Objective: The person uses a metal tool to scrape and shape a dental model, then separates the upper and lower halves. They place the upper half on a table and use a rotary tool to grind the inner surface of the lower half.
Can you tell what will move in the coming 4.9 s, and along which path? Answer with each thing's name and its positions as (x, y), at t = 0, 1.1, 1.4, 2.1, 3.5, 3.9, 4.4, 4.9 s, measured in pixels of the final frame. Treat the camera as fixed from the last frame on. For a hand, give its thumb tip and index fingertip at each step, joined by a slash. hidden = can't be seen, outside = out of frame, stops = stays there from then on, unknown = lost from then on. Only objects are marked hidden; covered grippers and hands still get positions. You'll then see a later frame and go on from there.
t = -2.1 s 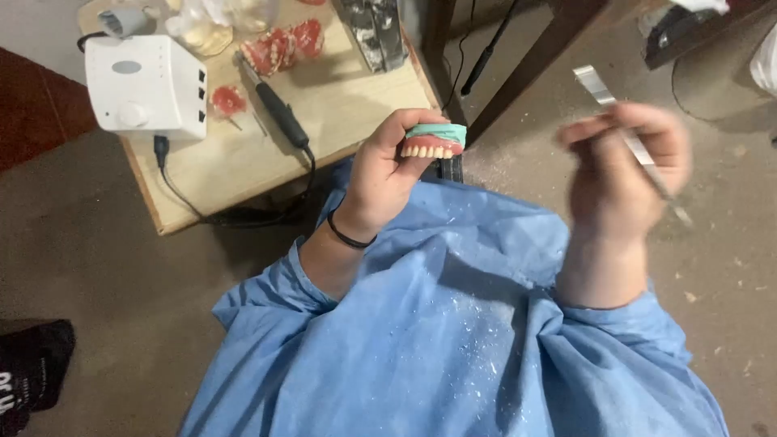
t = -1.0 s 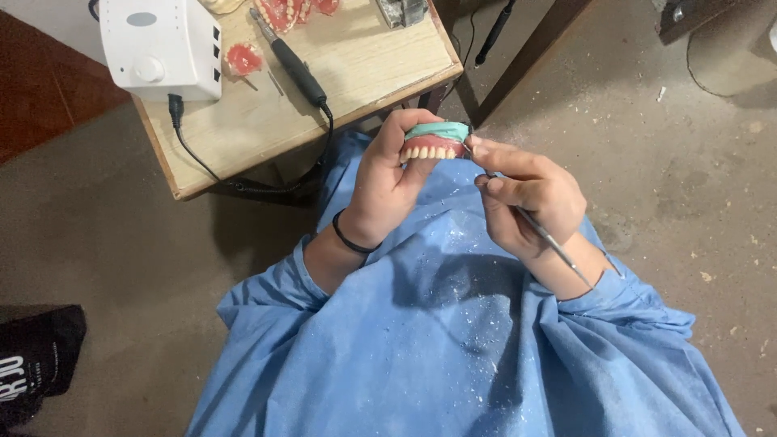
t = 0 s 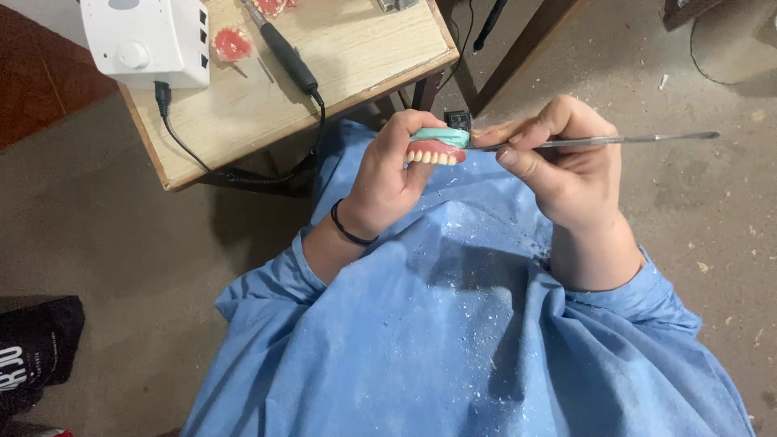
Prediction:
metal dental spatula: (590, 141) (542, 206) (544, 209) (579, 136) (567, 113) (594, 141) (558, 195) (546, 209)
pink denture with white teeth: (436, 153) (440, 157) (442, 159) (451, 166) (453, 169) (433, 137) (429, 155) (433, 161)
teal dental cast: (441, 136) (445, 139) (444, 143) (451, 149) (454, 154) (434, 122) (426, 140) (429, 143)
left hand: (439, 151)/(435, 125) (437, 148)/(443, 127) (434, 153)/(444, 131) (439, 162)/(454, 139) (447, 170)/(458, 144) (442, 146)/(426, 121) (431, 146)/(429, 129) (422, 150)/(436, 132)
right hand: (489, 151)/(514, 148) (482, 179)/(493, 185) (477, 169)/(483, 188) (487, 160)/(510, 156) (491, 153)/(513, 143) (521, 131)/(545, 126) (484, 179)/(505, 183) (473, 184)/(499, 195)

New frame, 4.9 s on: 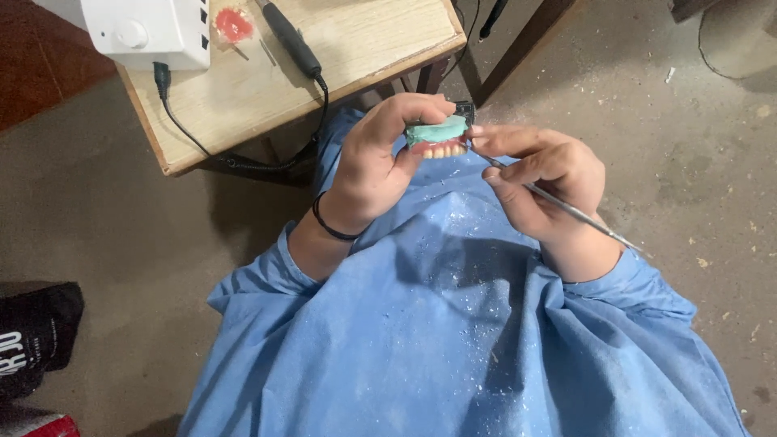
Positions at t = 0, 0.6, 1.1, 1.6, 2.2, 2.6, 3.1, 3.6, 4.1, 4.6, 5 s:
metal dental spatula: (555, 199) (527, 221) (503, 222) (557, 172) (568, 120) (530, 189) (494, 209) (516, 191) (561, 121) (558, 107) (566, 150)
pink denture with white teeth: (439, 148) (440, 142) (430, 137) (432, 143) (433, 146) (432, 144) (432, 141) (432, 141) (443, 156) (451, 166) (443, 132)
teal dental cast: (436, 130) (441, 124) (433, 120) (431, 125) (434, 127) (433, 125) (435, 123) (435, 126) (441, 137) (451, 146) (432, 119)
left hand: (428, 137)/(444, 119) (467, 165)/(445, 112) (469, 154)/(434, 113) (462, 156)/(437, 119) (468, 167)/(437, 119) (452, 156)/(436, 112) (449, 163)/(436, 110) (442, 154)/(434, 114) (443, 160)/(443, 126) (452, 175)/(454, 135) (461, 154)/(437, 107)
right hand: (481, 173)/(507, 184) (473, 166)/(484, 190) (460, 162)/(462, 170) (462, 151)/(487, 159) (501, 142)/(520, 132) (453, 170)/(484, 172) (450, 162)/(459, 182) (454, 150)/(457, 157) (471, 144)/(499, 141) (488, 148)/(512, 135) (499, 144)/(530, 137)

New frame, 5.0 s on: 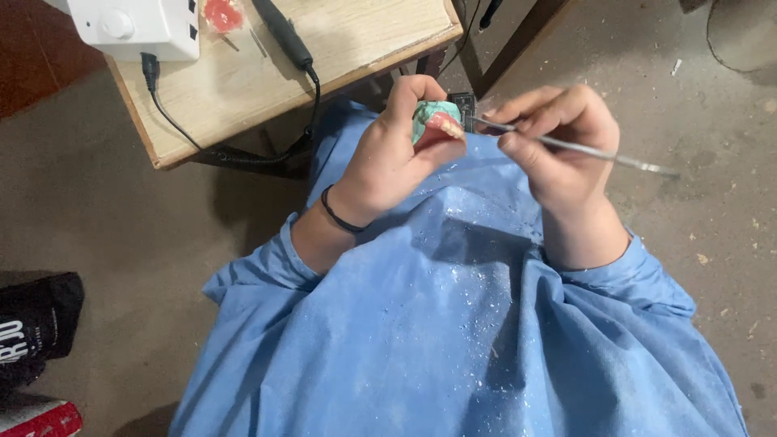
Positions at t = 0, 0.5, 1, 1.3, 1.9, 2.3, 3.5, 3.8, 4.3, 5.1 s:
metal dental spatula: (571, 146) (537, 187) (527, 210) (550, 166) (584, 151) (567, 104) (572, 128) (557, 176) (555, 200) (553, 198)
pink denture with white teeth: (443, 126) (446, 139) (430, 149) (432, 161) (441, 170) (446, 175) (431, 104) (437, 125) (435, 131) (429, 138)
teal dental cast: (432, 113) (442, 118) (442, 124) (446, 137) (453, 150) (456, 157) (458, 102) (446, 109) (445, 116) (436, 121)
left hand: (462, 149)/(437, 100) (451, 144)/(456, 75) (442, 160)/(451, 108) (439, 174)/(458, 126) (448, 179)/(453, 148) (450, 178)/(451, 155) (439, 114)/(436, 71) (447, 129)/(427, 97) (446, 136)/(424, 104) (437, 140)/(435, 111)
right hand: (501, 138)/(533, 132) (482, 162)/(510, 168) (475, 170)/(488, 181) (483, 165)/(506, 169) (486, 167)/(514, 168) (491, 163)/(514, 144) (516, 108)/(535, 114) (492, 151)/(528, 152) (497, 166)/(524, 173) (486, 159)/(495, 182)

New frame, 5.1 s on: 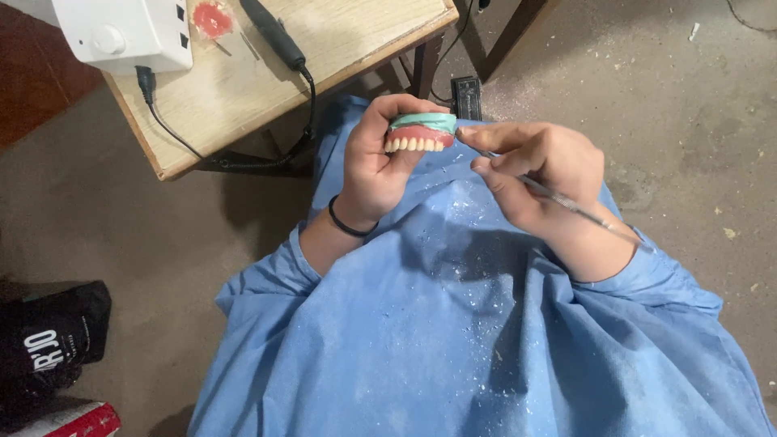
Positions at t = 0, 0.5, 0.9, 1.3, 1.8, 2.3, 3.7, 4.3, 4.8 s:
metal dental spatula: (552, 194) (572, 164) (573, 146) (569, 137) (581, 168) (535, 211) (568, 122) (554, 205) (559, 204)
pink denture with white teeth: (419, 140) (419, 147) (422, 153) (424, 154) (422, 150) (423, 151) (437, 168) (428, 155) (432, 161)
teal dental cast: (425, 121) (427, 130) (431, 136) (433, 139) (432, 134) (430, 134) (447, 153) (434, 138) (437, 144)
left hand: (427, 141)/(424, 110) (433, 145)/(433, 118) (431, 153)/(437, 124) (436, 148)/(440, 126) (429, 141)/(437, 123) (430, 143)/(437, 125) (449, 167)/(454, 147) (437, 149)/(444, 128) (432, 153)/(449, 137)
right hand: (480, 157)/(491, 180) (485, 157)/(522, 158) (492, 160)/(525, 149) (497, 161)/(526, 144) (514, 167)/(549, 158) (475, 181)/(495, 192) (501, 162)/(524, 147) (479, 176)/(504, 184) (480, 174)/(484, 188)

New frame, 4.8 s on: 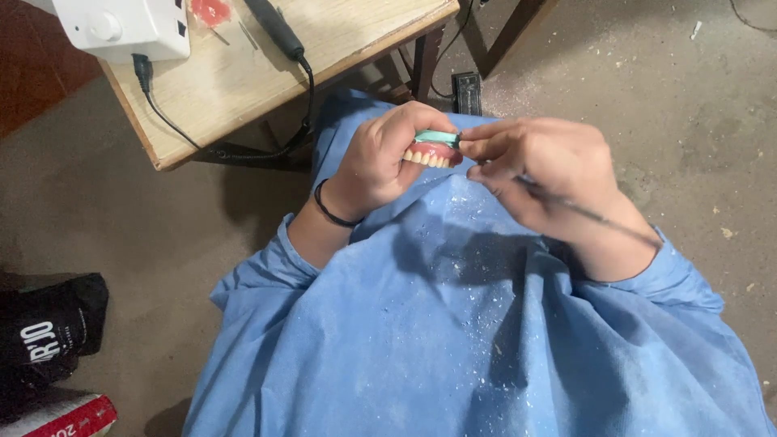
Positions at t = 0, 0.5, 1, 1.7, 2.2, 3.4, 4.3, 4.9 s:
metal dental spatula: (559, 198) (588, 127) (577, 110) (544, 212) (565, 207) (569, 112) (552, 196) (575, 149)
pink denture with white teeth: (432, 154) (440, 166) (443, 167) (437, 154) (441, 156) (446, 170) (435, 152) (447, 161)
teal dental cast: (437, 137) (446, 149) (451, 151) (443, 137) (446, 140) (451, 154) (441, 135) (451, 146)
left hand: (432, 146)/(449, 131) (453, 162)/(460, 142) (453, 160)/(462, 143) (443, 142)/(458, 126) (443, 148)/(461, 129) (467, 175)/(461, 150) (445, 141)/(455, 126) (451, 162)/(465, 135)
right hand: (480, 166)/(484, 182) (491, 162)/(521, 154) (502, 157)/(521, 140) (484, 176)/(488, 185) (492, 173)/(497, 182) (496, 158)/(518, 141) (481, 173)/(492, 179) (493, 162)/(504, 165)

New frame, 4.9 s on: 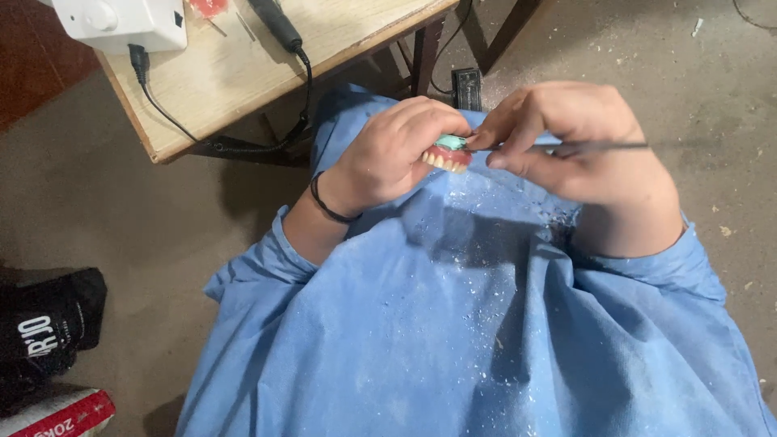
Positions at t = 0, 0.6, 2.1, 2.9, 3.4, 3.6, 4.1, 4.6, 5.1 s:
metal dental spatula: (577, 146) (587, 128) (607, 126) (548, 215) (594, 140) (599, 121) (525, 146) (534, 139) (560, 138)
pink denture with white teeth: (447, 158) (452, 155) (445, 160) (439, 150) (448, 171) (454, 166) (448, 155) (458, 123) (441, 121)
teal dental cast: (450, 142) (457, 138) (454, 143) (447, 132) (452, 153) (458, 149) (462, 143) (475, 99) (487, 96)
left hand: (450, 159)/(465, 131) (461, 152)/(471, 129) (451, 143)/(460, 138) (439, 133)/(455, 122) (453, 148)/(467, 146) (455, 146)/(470, 143) (467, 152)/(473, 123) (469, 138)/(462, 85) (461, 154)/(440, 78)
right hand: (493, 159)/(505, 162) (512, 153)/(533, 142) (528, 151)/(559, 133) (481, 173)/(497, 186) (490, 170)/(512, 169) (505, 165)/(527, 151) (476, 155)/(487, 133) (475, 136)/(517, 111) (511, 124)/(529, 103)

